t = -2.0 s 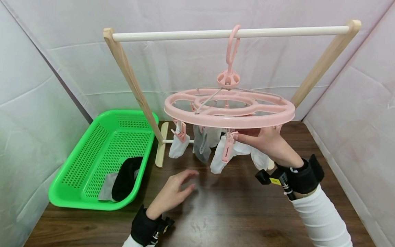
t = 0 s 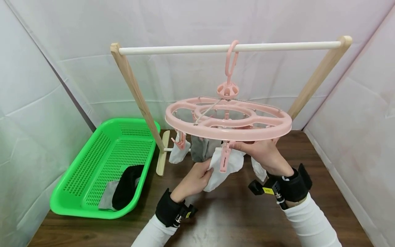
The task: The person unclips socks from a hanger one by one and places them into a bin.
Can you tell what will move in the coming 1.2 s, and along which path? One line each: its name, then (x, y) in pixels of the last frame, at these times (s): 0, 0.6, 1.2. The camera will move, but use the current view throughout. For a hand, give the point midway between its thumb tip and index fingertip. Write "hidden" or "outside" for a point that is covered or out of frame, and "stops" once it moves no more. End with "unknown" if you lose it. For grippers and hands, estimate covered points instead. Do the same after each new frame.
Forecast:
white sock: (221, 167) (217, 171) (202, 186)
left hand: (219, 163) (215, 166) (198, 183)

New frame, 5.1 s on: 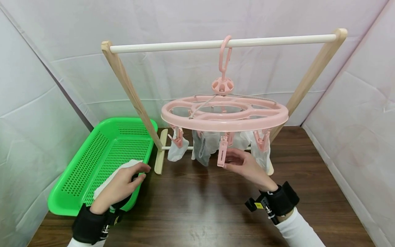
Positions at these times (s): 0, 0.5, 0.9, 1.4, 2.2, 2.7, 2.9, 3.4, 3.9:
left hand: (152, 170) (159, 177) (162, 185) (163, 188) (164, 189) (171, 188) (174, 187) (187, 179) (199, 160)
right hand: (222, 157) (215, 145) (210, 132) (199, 126) (193, 121) unknown

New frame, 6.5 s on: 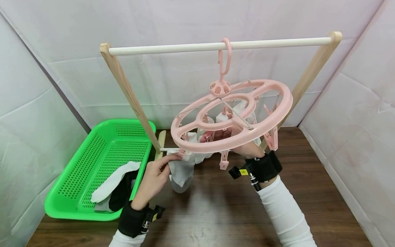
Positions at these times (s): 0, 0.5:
gray sock: (181, 174) (152, 168)
left hand: (179, 159) (150, 156)

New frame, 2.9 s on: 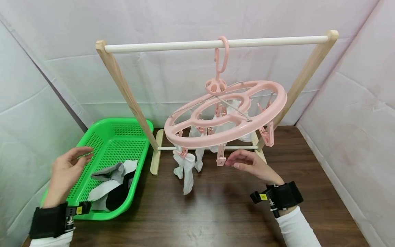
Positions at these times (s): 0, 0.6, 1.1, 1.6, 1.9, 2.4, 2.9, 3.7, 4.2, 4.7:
white sock: (188, 172) (188, 172) (188, 172) (188, 172) (194, 172) (194, 176) (194, 183) (206, 191) stops
left hand: (95, 152) (121, 156) (161, 159) (185, 157) (192, 158) (197, 164) (198, 171) (209, 180) stops
right hand: (232, 161) (222, 164) (214, 173) (217, 182) (215, 185) (207, 188) (211, 174) (209, 159) (210, 157) (210, 164)

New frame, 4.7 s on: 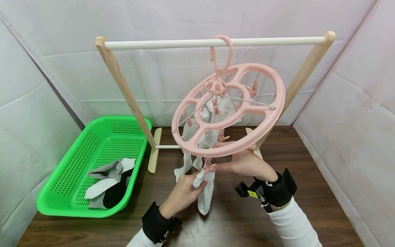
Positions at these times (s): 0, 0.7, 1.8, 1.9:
white sock: (206, 190) (199, 187) (144, 168) (136, 166)
left hand: (208, 179) (202, 179) (148, 165) (140, 162)
right hand: (209, 162) (214, 158) (221, 156) (222, 156)

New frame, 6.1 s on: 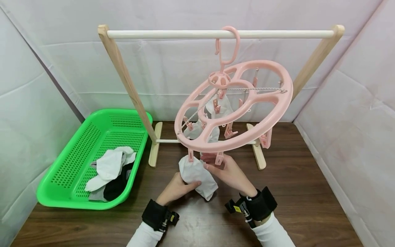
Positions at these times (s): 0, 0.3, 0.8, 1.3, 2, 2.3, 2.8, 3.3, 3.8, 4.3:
white sock: (199, 176) (201, 180) (204, 183) (206, 186) (206, 187) (205, 189) (198, 186) (184, 178) (169, 174) (152, 176)
left hand: (200, 177) (203, 181) (207, 184) (209, 186) (208, 188) (207, 189) (200, 184) (181, 176) (165, 167) (151, 166)
right hand: (205, 160) (197, 157) (196, 151) unknown

